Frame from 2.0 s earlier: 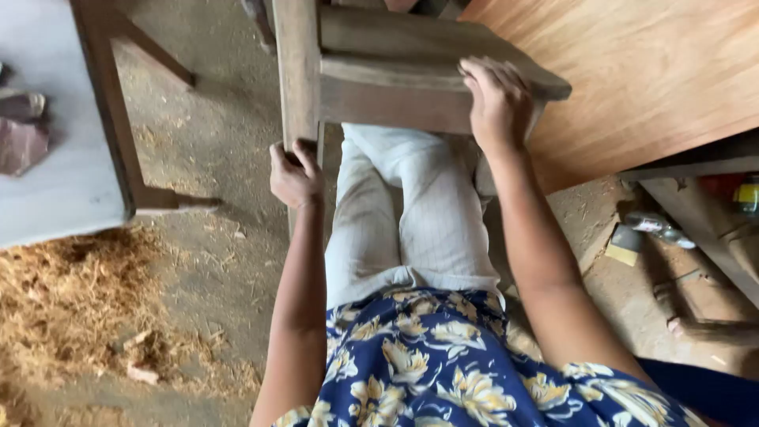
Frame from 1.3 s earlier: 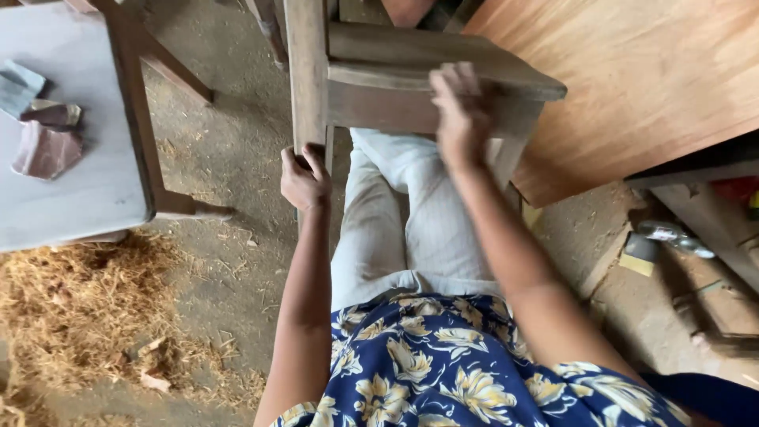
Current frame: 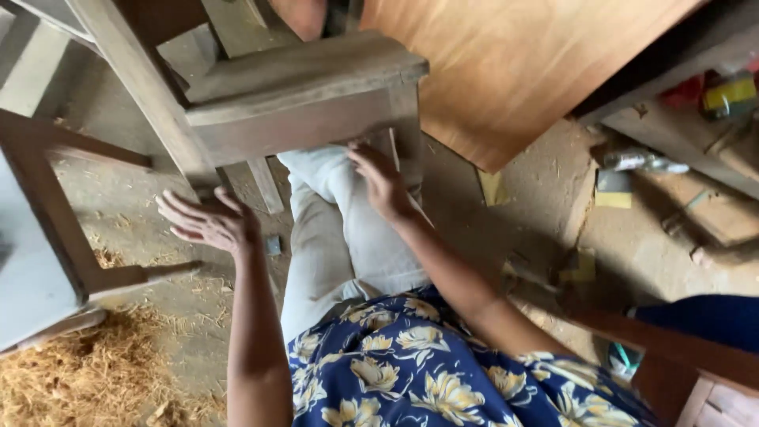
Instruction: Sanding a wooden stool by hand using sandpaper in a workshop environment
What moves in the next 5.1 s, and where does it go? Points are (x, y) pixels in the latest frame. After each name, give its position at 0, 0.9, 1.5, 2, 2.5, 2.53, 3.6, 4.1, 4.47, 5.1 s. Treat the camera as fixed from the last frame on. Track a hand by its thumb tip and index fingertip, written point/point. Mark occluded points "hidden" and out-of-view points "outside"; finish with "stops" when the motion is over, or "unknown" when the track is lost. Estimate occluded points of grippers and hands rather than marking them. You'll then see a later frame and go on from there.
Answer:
small folded reddish-brown sandpaper: (355, 147) (470, 184) (338, 103) (285, 94) (306, 90) (306, 92) hidden hidden hidden hidden
left hand: (212, 185)/(166, 190) (336, 120)/(294, 80) (222, 216)/(238, 225) (214, 216)/(226, 221) (221, 218)/(231, 226) (222, 217)/(232, 226) (227, 213)/(240, 225) (221, 208)/(241, 217) (226, 208)/(243, 219) (222, 209)/(237, 212)
right hand: (353, 164)/(345, 149) (476, 187)/(472, 182) (336, 113)/(324, 89) (276, 93)/(282, 89) (298, 81)/(311, 73) (291, 81)/(303, 71) (340, 63)/(337, 67) (296, 53)/(306, 51) (379, 41)/(372, 53) (411, 42)/(414, 55)

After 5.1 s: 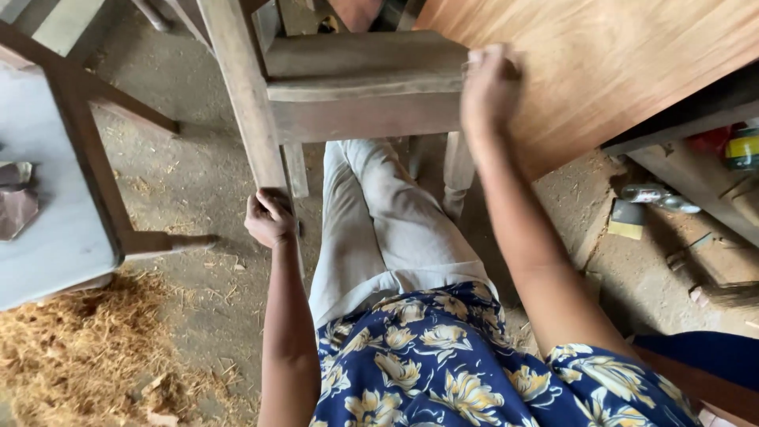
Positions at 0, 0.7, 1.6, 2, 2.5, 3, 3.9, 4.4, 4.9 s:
small folded reddish-brown sandpaper: hidden hidden (511, 56) (501, 57) (509, 95) (505, 100) (473, 204) (488, 195) (505, 191)
left hand: (258, 192)/(270, 197) (247, 192)/(269, 205) (251, 193)/(270, 207) (249, 190)/(271, 204) (257, 189)/(277, 202) (263, 198)/(281, 206) (441, 154)/(436, 116) (166, 241)/(181, 279) (390, 153)/(376, 112)
right hand: (480, 46)/(480, 59) (532, 31)/(564, 42) (532, 32)/(509, 56) (528, 32)/(500, 52) (533, 88)/(521, 86) (507, 88)/(513, 88) (480, 188)/(468, 195) (497, 181)/(482, 184) (511, 175)/(508, 181)

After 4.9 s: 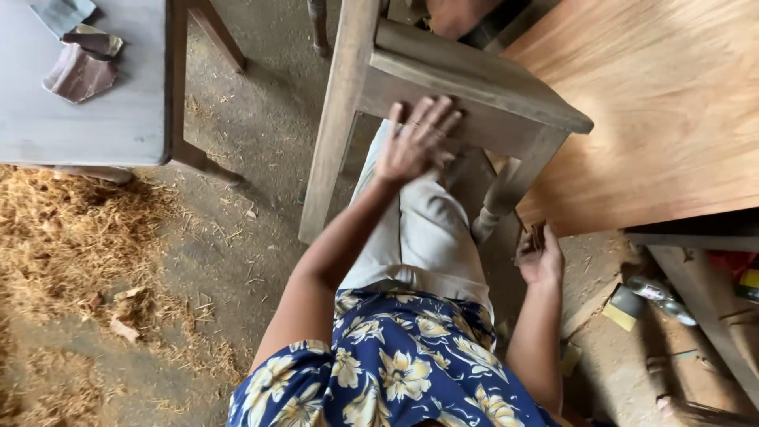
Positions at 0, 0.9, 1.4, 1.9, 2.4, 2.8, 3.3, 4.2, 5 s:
small folded reddish-brown sandpaper: (536, 236) (361, 97) (585, 250) (556, 242) (398, 106) (398, 96) (327, 72) (550, 138) (452, 189)
left hand: (452, 156)/(460, 113) (304, 159)/(305, 166) (411, 161)/(401, 120) (382, 134)/(350, 103) (306, 164)/(312, 178) (305, 164)/(312, 170) (304, 166)/(312, 168) (306, 164)/(317, 170) (364, 143)/(339, 109)
right hand: (548, 224)/(542, 229) (369, 109)/(358, 87) (592, 241)/(589, 237) (558, 244)/(563, 242) (400, 111)/(394, 106) (405, 105)/(399, 100) (344, 86)/(339, 75) (546, 147)/(555, 136) (456, 191)/(457, 187)

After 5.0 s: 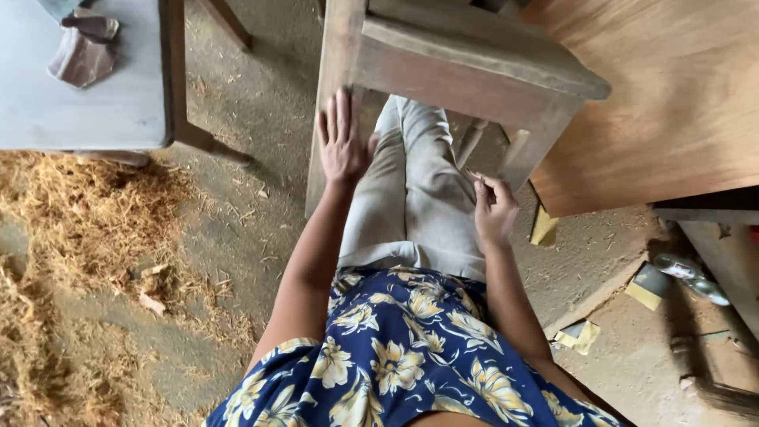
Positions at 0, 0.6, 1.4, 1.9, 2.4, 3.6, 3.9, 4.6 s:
small folded reddish-brown sandpaper: (472, 180) (422, 192) (430, 200) (427, 207) (400, 215) (333, 97) (358, 9) (331, 113)
left hand: (380, 133)/(354, 99) (306, 253)/(296, 243) (300, 307)/(292, 312) (343, 218)/(342, 217) (390, 213)/(399, 219) (344, 96)/(333, 92) (378, 4)/(355, 4) (347, 108)/(327, 112)
right hand: (476, 183)/(478, 178) (428, 195)/(429, 187) (436, 205)/(437, 197) (429, 211)/(430, 203) (409, 216)/(409, 206) (467, 21)/(467, 22) (462, 30)/(462, 30) (463, 28)/(459, 27)

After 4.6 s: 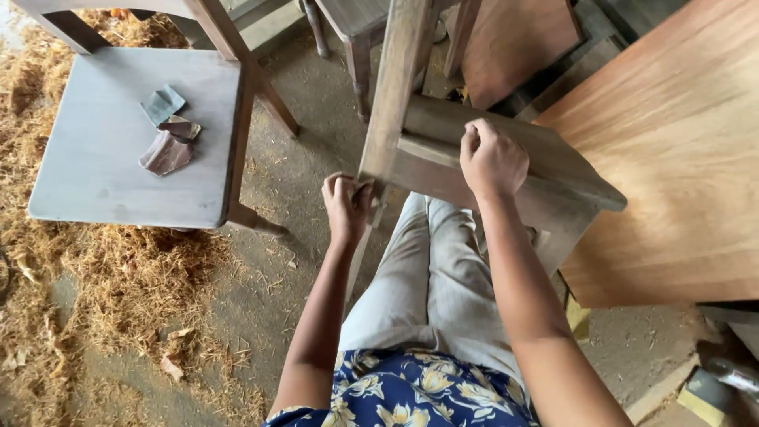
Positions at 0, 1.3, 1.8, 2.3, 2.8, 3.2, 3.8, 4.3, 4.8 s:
small folded reddish-brown sandpaper: (359, 190) (351, 248) (358, 196) (378, 117) (407, 34) (382, 120) (381, 98) (365, 178) (381, 64)
left hand: (373, 186)/(356, 189) (342, 241)/(352, 250) (375, 187)/(356, 193) (392, 108)/(372, 121) (409, 19)/(395, 21) (398, 113)/(361, 94) (398, 86)/(370, 94) (373, 151)/(360, 165) (399, 57)/(382, 55)
right hand: (473, 132)/(470, 131) (407, 275)/(401, 263) (496, 159)/(502, 144) (496, 143)/(499, 128) (503, 139)/(507, 127) (498, 134)/(500, 131) (501, 133)/(505, 130) (506, 131)/(508, 131) (509, 134)/(512, 128)

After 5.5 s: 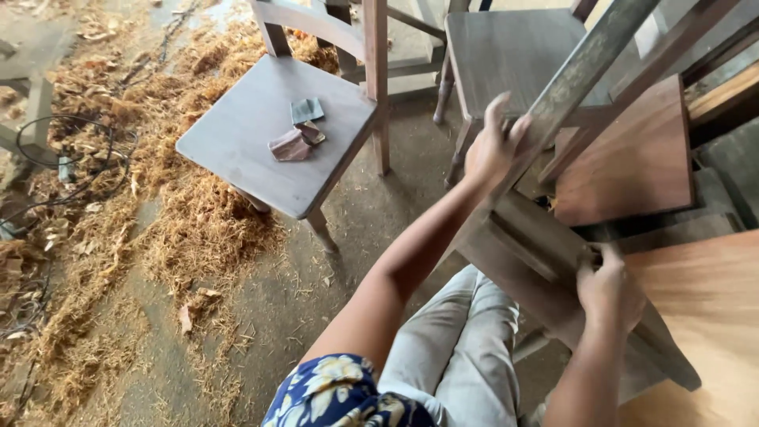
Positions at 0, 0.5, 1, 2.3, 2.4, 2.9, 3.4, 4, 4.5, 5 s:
small folded reddish-brown sandpaper: (510, 128) (519, 129) (501, 137) (553, 99) (544, 104) (504, 129) (430, 227) (398, 265) (421, 234) (452, 205)
left hand: (527, 126)/(503, 99) (529, 129)/(516, 119) (519, 135)/(501, 125) (566, 110)/(534, 64) (572, 107)/(536, 59) (515, 129)/(497, 119) (448, 217)/(434, 223) (408, 255)/(397, 259) (432, 226)/(420, 228) (467, 199)/(447, 204)
right hand: (585, 251)/(593, 252) (585, 254)/(593, 254) (588, 242)/(591, 245) (599, 235)/(601, 238) (601, 234)/(601, 238) (591, 232)/(595, 234) (589, 239)/(591, 242) (591, 239)/(590, 241) (590, 237)/(589, 241) (585, 235)/(585, 238)

